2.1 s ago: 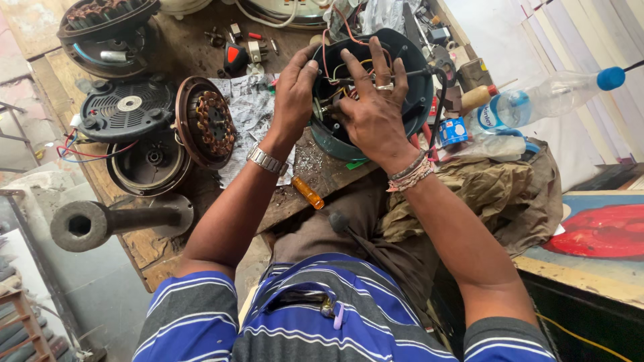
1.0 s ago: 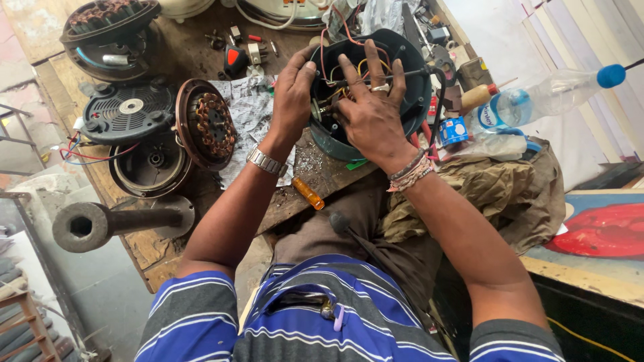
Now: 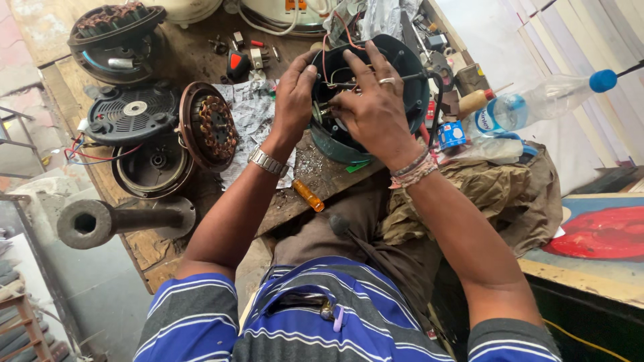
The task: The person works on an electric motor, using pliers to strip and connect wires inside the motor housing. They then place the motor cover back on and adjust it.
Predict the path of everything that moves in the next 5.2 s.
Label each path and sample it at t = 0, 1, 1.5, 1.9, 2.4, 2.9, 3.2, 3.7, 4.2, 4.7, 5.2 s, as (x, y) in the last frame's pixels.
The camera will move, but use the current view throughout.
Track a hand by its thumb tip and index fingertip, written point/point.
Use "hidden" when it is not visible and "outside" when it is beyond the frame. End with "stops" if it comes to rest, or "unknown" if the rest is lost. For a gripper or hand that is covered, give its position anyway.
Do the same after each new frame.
red-handled pliers: (424, 135) (424, 135) (424, 135) (424, 135) (418, 129) (412, 168) (449, 190) (375, 179) (372, 164) stops
left hand: (312, 66)/(321, 51) (312, 66)/(321, 49) (361, 80)/(364, 68) (304, 67)/(303, 52) (327, 112)/(315, 108) (357, 94)/(359, 83) (355, 99)/(360, 87) (346, 96)/(353, 90) stops
right hand: (335, 115)/(338, 108) (335, 107)/(335, 104) (362, 87)/(364, 74) (407, 148)/(411, 136) (410, 152)/(417, 139) (424, 182)/(407, 176) (447, 217)/(428, 207) (403, 195)/(351, 176) (400, 176)/(361, 180) (399, 179)/(364, 186) (399, 177)/(365, 185)

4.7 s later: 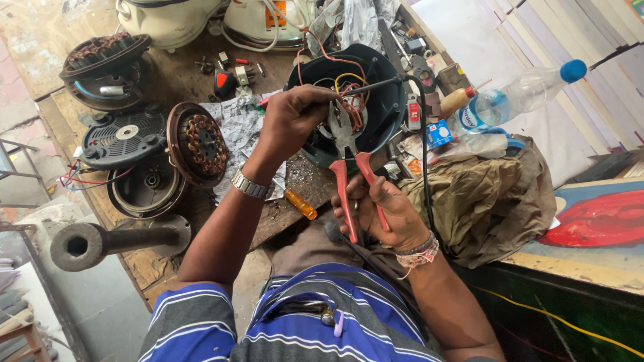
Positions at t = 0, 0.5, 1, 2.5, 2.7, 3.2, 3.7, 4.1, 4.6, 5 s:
red-handled pliers: (351, 167) (351, 168) (359, 170) hidden (400, 144) stops
left hand: (327, 110)/(337, 98) (328, 109)/(336, 96) (328, 107)/(336, 97) (288, 84)/(296, 66) stops
right hand: (384, 180)/(351, 190) (383, 178)/(352, 188) (393, 195)/(360, 188) (344, 128)/(346, 116) (313, 116)/(310, 95) (306, 118)/(306, 112) (319, 120)/(316, 119) (319, 119)/(323, 121) (318, 117)/(323, 118) (319, 130)/(317, 123)

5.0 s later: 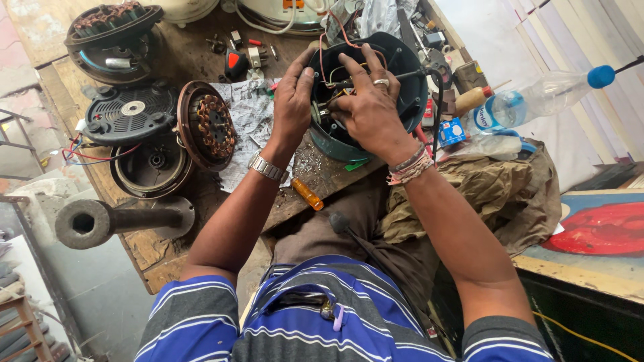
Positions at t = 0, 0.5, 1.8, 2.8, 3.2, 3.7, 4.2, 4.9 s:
left hand: (309, 70)/(315, 49) (309, 69)/(314, 49) (304, 111)/(303, 90) (303, 69)/(306, 54) (300, 63)/(301, 48) (301, 71)/(302, 57) (290, 125)/(277, 107) (145, 126)/(102, 117)
right hand: (334, 118)/(332, 112) (329, 116)/(331, 112) (393, 136)/(426, 103) (408, 85)/(414, 73) (360, 56)/(371, 18) (387, 148)/(382, 142) (397, 195)/(403, 185) (370, 203)/(371, 196)

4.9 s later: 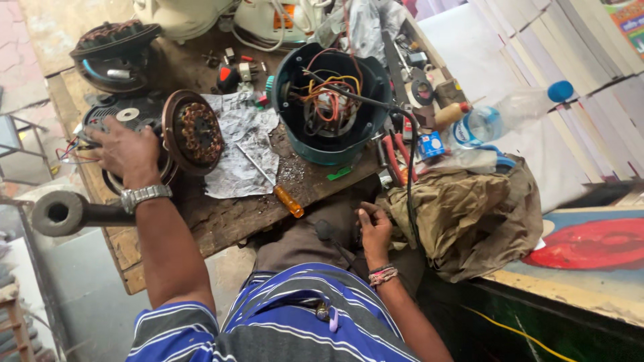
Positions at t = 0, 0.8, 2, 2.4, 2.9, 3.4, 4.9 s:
black round vented motor cover: (126, 118) (123, 107) (247, 2) (281, 3) outside outside (406, 25)
left hand: (148, 128)/(109, 119) (119, 124)/(120, 113) (226, 10)/outside (262, 10)/outside (293, 16)/outside (327, 22)/outside (330, 57)/(332, 39)
right hand: (361, 210)/(362, 204) (358, 209)/(358, 203) (332, 46)/(324, 38) (352, 80)/(339, 55) (332, 75)/(332, 69) (345, 62)/(339, 60) (348, 75)/(345, 64)

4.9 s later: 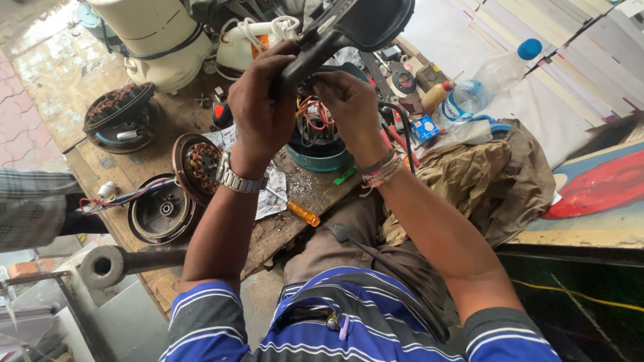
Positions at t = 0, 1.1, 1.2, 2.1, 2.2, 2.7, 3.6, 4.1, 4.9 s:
black round vented motor cover: (347, 28) (311, 15) (312, 16) (295, 16) (295, 12) (276, 5) (258, 3) (288, 1) (307, 6)
left hand: (289, 73)/(285, 57) (284, 54)/(273, 38) (284, 56)/(275, 39) (286, 46)/(267, 40) (282, 37)/(264, 34) outside (266, 4)/outside (280, 19)/(270, 15) (290, 31)/(283, 24)
right hand: (315, 86)/(310, 77) (321, 85)/(323, 78) (320, 85)/(322, 77) (316, 80)/(315, 72) (316, 70)/(315, 60) (290, 83)/(297, 75) (307, 86)/(310, 62) (316, 84)/(317, 63) (312, 68)/(329, 60)

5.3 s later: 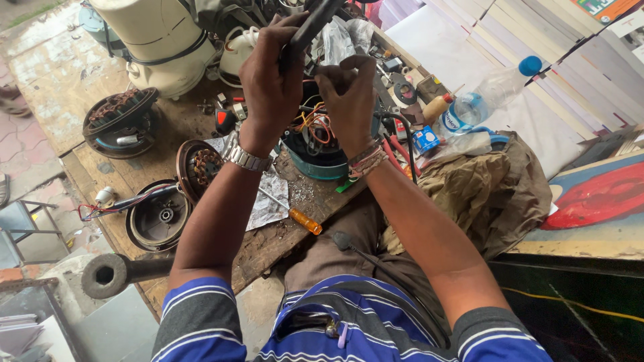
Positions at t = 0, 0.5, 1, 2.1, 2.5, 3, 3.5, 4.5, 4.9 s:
black round vented motor cover: (317, 18) (335, 14) (334, 17) (323, 15) (298, 16) (330, 88) (326, 104) (321, 105) (321, 105)
left hand: (299, 44)/(294, 35) (303, 47)/(302, 37) (305, 52)/(300, 41) (299, 48)/(289, 45) (291, 33)/(284, 26) (316, 117)/(321, 114) (307, 164)/(312, 141) (306, 173)/(306, 166) (298, 171)/(298, 163)
right hand: (319, 76)/(344, 64) (317, 72)/(344, 56) (318, 71)/(344, 55) (314, 77)/(320, 76) (327, 101)/(331, 99) (324, 182)/(326, 174) (324, 170)/(328, 165) (391, 184)/(401, 162) (398, 179)/(403, 166)

